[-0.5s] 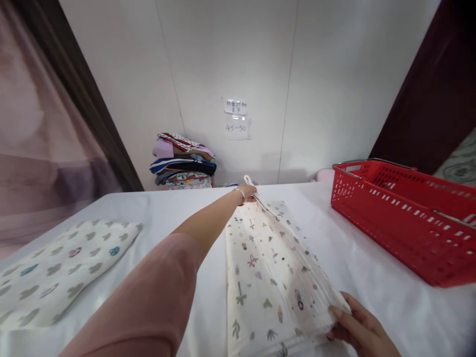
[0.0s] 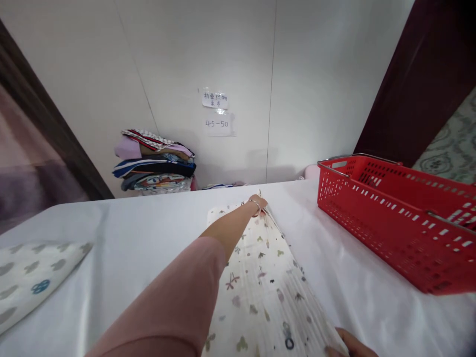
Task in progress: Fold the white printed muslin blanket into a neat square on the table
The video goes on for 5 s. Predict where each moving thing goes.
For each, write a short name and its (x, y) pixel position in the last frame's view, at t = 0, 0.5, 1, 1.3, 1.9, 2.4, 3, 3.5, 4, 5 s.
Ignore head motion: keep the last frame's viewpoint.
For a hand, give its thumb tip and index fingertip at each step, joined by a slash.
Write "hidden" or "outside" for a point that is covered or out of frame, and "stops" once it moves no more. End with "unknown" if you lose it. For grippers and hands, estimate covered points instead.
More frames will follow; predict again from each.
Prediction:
white printed muslin blanket: (249, 296) (253, 294) (256, 292) (254, 295) (226, 315) (208, 335) (202, 328) (207, 325) (214, 319) (223, 307)

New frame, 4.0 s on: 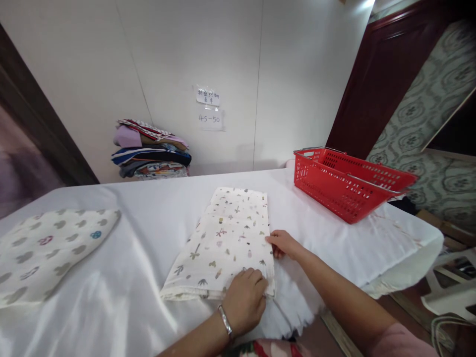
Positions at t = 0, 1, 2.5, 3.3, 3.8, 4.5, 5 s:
white printed muslin blanket: (231, 238) (232, 241) (213, 229) (209, 230) (257, 224) (246, 220) (222, 222)
left hand: (263, 299)/(265, 294) (260, 286)/(262, 283) (185, 270)/(196, 261) (179, 274)/(184, 270) (240, 252)/(241, 255) (180, 213)/(179, 215) (154, 235)/(148, 243)
right hand: (265, 239)/(269, 242) (260, 194)/(261, 195) (185, 169)/(191, 153) (243, 224)/(249, 216) (283, 205)/(284, 198) (279, 201)/(284, 196) (255, 194)/(263, 188)

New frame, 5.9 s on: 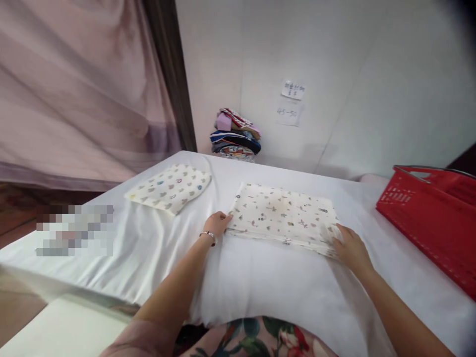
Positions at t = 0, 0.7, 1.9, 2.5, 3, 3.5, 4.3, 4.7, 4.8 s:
right hand: (333, 237)/(334, 225) (232, 226)/(231, 219) (241, 222)/(231, 220) (238, 226)/(230, 223) (264, 232)/(254, 221) (263, 230)/(259, 226) (357, 246)/(354, 251) (350, 246)/(354, 251) (349, 244)/(354, 251)

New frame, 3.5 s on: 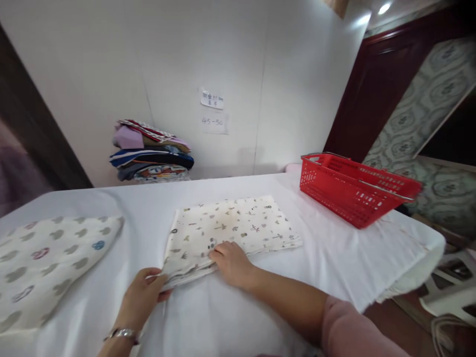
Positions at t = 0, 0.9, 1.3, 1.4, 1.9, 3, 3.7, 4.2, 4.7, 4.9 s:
right hand: (218, 261)/(213, 259) (302, 230)/(301, 235) (297, 232)/(301, 235) (296, 231)/(301, 235) (296, 229)/(301, 234) (294, 234)/(301, 238) (295, 239)/(303, 240) (296, 239)/(303, 238) (297, 242)/(303, 240) (297, 238)/(302, 234)

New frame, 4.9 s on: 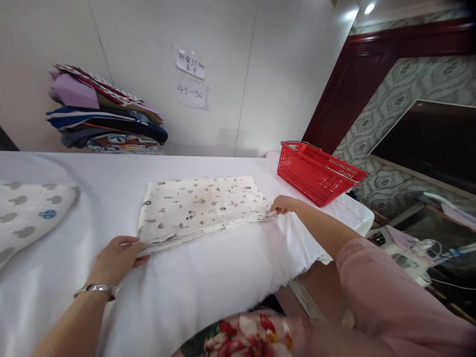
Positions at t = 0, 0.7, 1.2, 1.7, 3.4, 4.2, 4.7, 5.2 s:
white printed muslin blanket: (206, 206) (207, 206) (206, 207) (207, 207) (204, 208) (204, 208) (214, 213) (214, 210)
left hand: (146, 244)/(139, 241) (147, 244)/(139, 241) (146, 245)/(139, 242) (147, 245)/(139, 242) (138, 248)/(130, 245) (134, 248)/(130, 245) (142, 258)/(140, 253) (139, 268)/(134, 265)
right hand: (269, 213)/(274, 210) (267, 217)/(273, 215) (267, 215)/(273, 212) (269, 214)/(273, 212) (268, 207)/(270, 209) (264, 216)/(269, 216) (274, 215)/(275, 215) (256, 208)/(255, 200)

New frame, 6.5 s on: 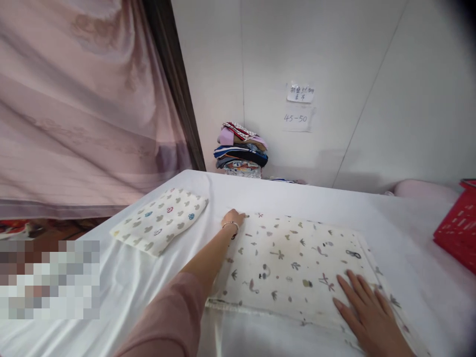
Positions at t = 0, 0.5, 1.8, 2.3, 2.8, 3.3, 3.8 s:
left hand: (245, 213)/(239, 216) (261, 224)/(255, 212) (263, 229)/(255, 216) unknown
right hand: (340, 307)/(338, 278) (337, 301)/(336, 276) (328, 235)/(333, 224) (336, 237)/(343, 227) (329, 248)/(335, 236) (336, 270)/(338, 255) (337, 267)/(337, 255)

